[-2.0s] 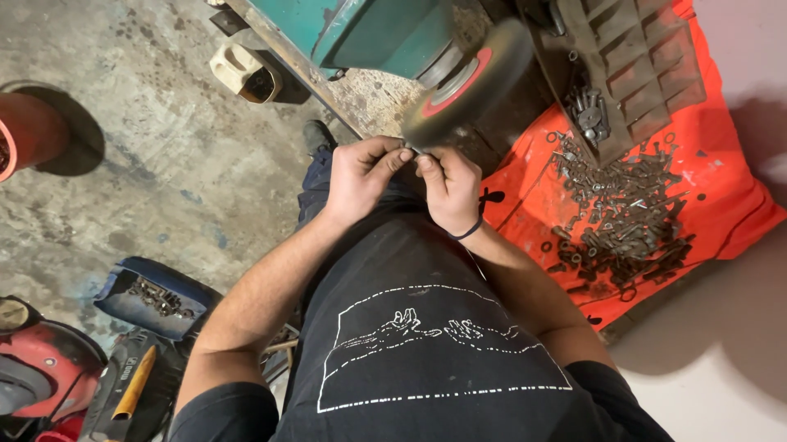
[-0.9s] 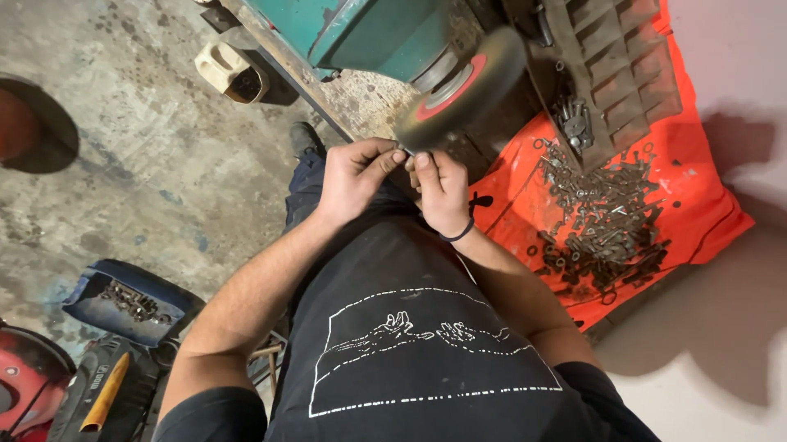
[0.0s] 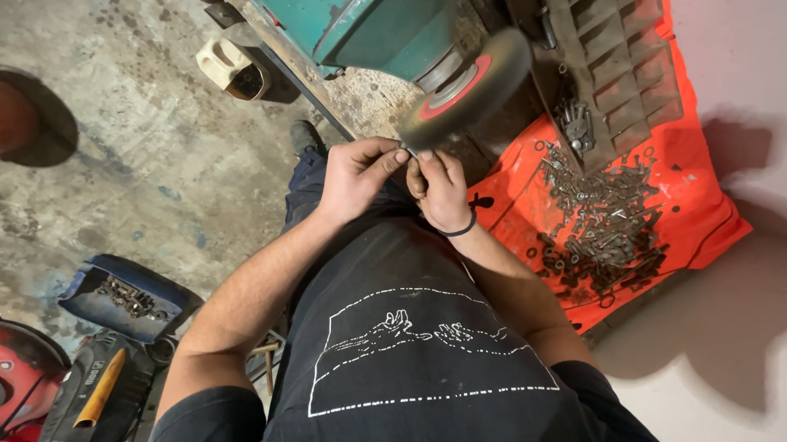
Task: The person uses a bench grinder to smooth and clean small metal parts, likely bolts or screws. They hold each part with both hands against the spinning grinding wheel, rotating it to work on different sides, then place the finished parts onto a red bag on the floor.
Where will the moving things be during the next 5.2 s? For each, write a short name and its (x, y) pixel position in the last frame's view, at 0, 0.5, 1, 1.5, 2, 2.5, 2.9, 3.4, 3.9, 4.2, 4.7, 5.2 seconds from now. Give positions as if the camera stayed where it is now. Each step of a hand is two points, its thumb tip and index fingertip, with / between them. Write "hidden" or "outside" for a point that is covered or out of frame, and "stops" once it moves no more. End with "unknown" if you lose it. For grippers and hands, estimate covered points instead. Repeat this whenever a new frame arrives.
small steel bolt: (408, 150) (406, 150) (408, 149) (407, 149) (413, 205) (399, 204) hidden hidden hidden hidden hidden hidden
rusty hex-head bolt: hidden hidden hidden hidden hidden hidden hidden hidden hidden (575, 209) (573, 188) (543, 197)
left hand: (401, 154)/(402, 152) (401, 159)/(403, 153) (401, 152)/(398, 148) (400, 153)/(397, 148) (407, 215)/(414, 202) (389, 206)/(389, 197) (403, 193)/(393, 194) (480, 226)/(468, 222) (549, 161)/(559, 148) (539, 197)/(549, 180) (552, 194)/(556, 182) (528, 217)/(530, 198)
right hand: (425, 151)/(416, 172) (410, 163)/(398, 167) (407, 157)/(391, 163) (405, 158)/(390, 164) (399, 202)/(403, 195) (408, 217)/(413, 210) (568, 154)/(572, 152) (617, 178)/(624, 174) (612, 241)/(612, 236) (569, 212)/(577, 206) (577, 204)/(591, 194) (537, 207)/(533, 199)

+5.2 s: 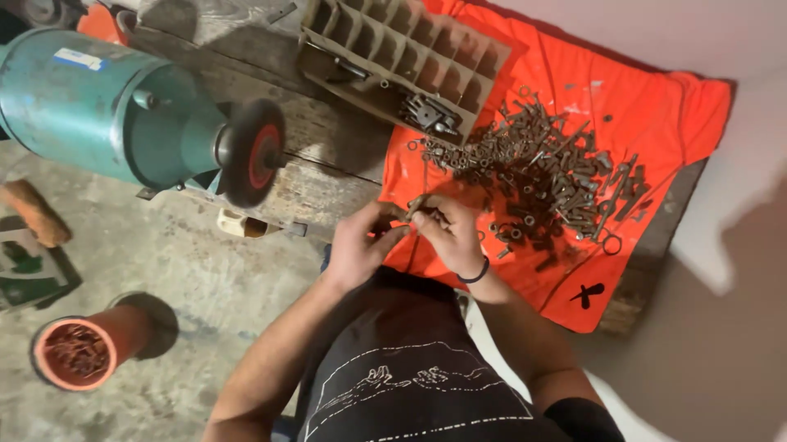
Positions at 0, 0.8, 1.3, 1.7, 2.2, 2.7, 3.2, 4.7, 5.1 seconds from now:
rusty hex-head bolt: (416, 206) (301, 238) (293, 234) (291, 226) (297, 223) (294, 222) (296, 220) (304, 218) (304, 217)
left hand: (407, 233)/(396, 216) (299, 249)/(296, 232) (298, 244)/(297, 232) (295, 233)/(304, 225) (289, 232)/(289, 227) (291, 231)/(290, 226) (294, 230)/(292, 221) (289, 228)/(294, 226) (283, 228)/(286, 227)
right hand: (417, 217)/(414, 211) (310, 237)/(309, 228) (296, 241)/(291, 229) (286, 235)/(283, 224) (304, 227)/(307, 222) (300, 225)/(301, 225) (299, 222)/(301, 224) (321, 207)/(328, 227) (328, 205)/(338, 223)

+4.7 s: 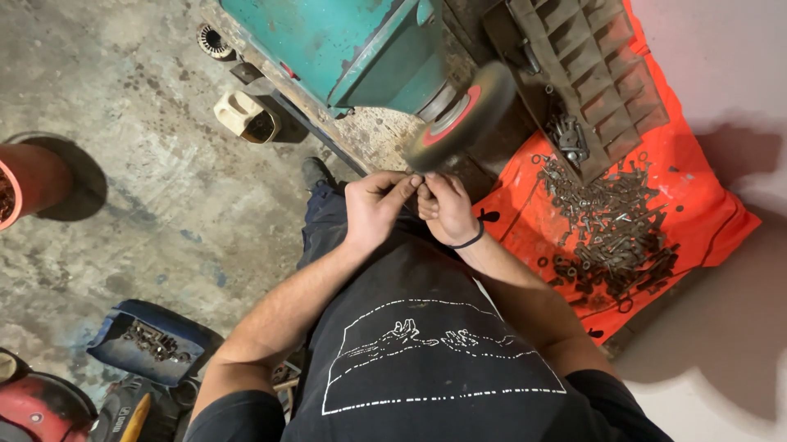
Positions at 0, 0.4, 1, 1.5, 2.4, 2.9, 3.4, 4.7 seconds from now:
right hand: (431, 172)/(428, 193) (430, 172)/(433, 194) (409, 189)/(412, 178) (422, 182)/(417, 194) (429, 177)/(429, 200) (432, 173)/(437, 201) (429, 178)/(424, 206) (424, 185)/(412, 202)

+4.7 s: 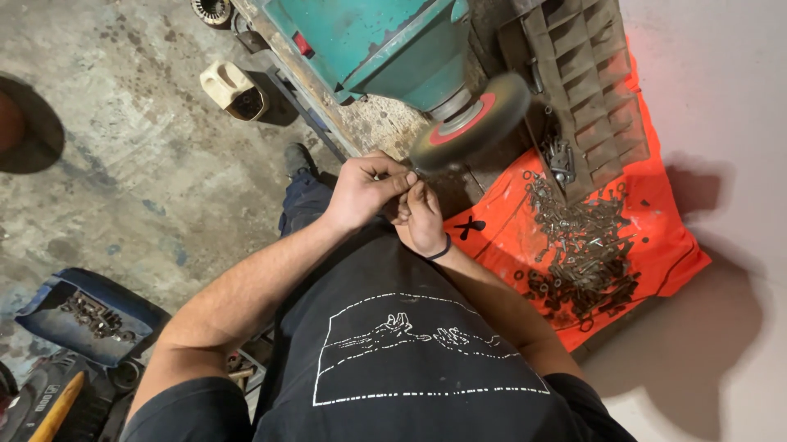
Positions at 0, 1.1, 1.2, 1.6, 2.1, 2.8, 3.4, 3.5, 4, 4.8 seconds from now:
rusty hex-head bolt: (414, 174) (413, 193) (408, 204) (412, 170) (415, 174) (415, 216) (410, 187) (412, 182) (416, 170) (430, 173)
left hand: (410, 176)/(409, 181) (404, 196)/(404, 188) (403, 209)/(406, 200) (406, 173)/(412, 174) (408, 177)/(412, 178) (406, 216)/(412, 208) (400, 190)/(398, 179) (401, 184)/(399, 175) (406, 170)/(403, 169) (422, 171)/(417, 180)
right hand: (423, 183)/(408, 199) (410, 204)/(393, 208) (406, 216)/(390, 219) (414, 181)/(399, 190) (416, 187)/(401, 189) (408, 224)/(425, 204) (415, 199)/(420, 189) (417, 192)/(420, 187) (423, 178)/(429, 181) (436, 182)/(443, 181)

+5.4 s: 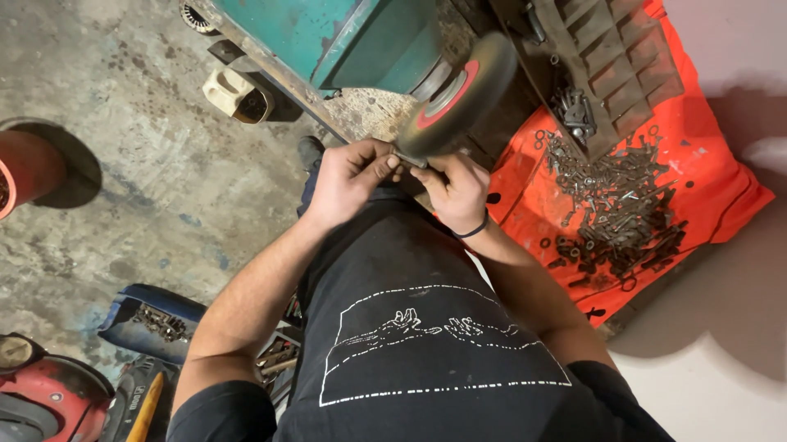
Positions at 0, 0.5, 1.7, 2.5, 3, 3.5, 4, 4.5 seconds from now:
right hand: (416, 165)/(429, 159) (414, 163)/(423, 156) (421, 158)/(428, 152) (419, 165)/(413, 173) (420, 165)/(415, 171) (429, 162)/(429, 165) (425, 161)/(425, 164) (429, 163)/(430, 160)

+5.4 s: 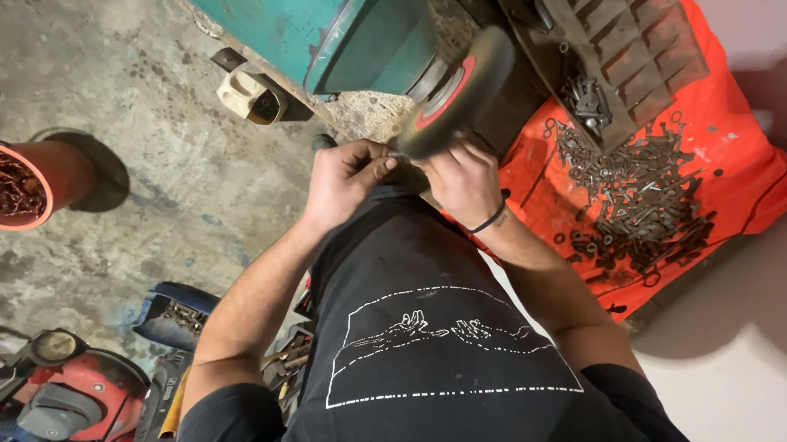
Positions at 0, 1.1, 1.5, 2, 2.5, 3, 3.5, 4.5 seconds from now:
rusty hex-head bolt: (403, 156) (418, 154) (407, 152) (417, 155) (405, 153) (420, 155) (417, 154) (408, 155)
right hand: (416, 159)/(419, 151) (432, 155)/(435, 149) (418, 157)/(422, 149) (427, 160)/(433, 158) (412, 160)/(415, 156) (427, 160)/(430, 148) (424, 158)/(427, 155) (411, 156)/(419, 148)

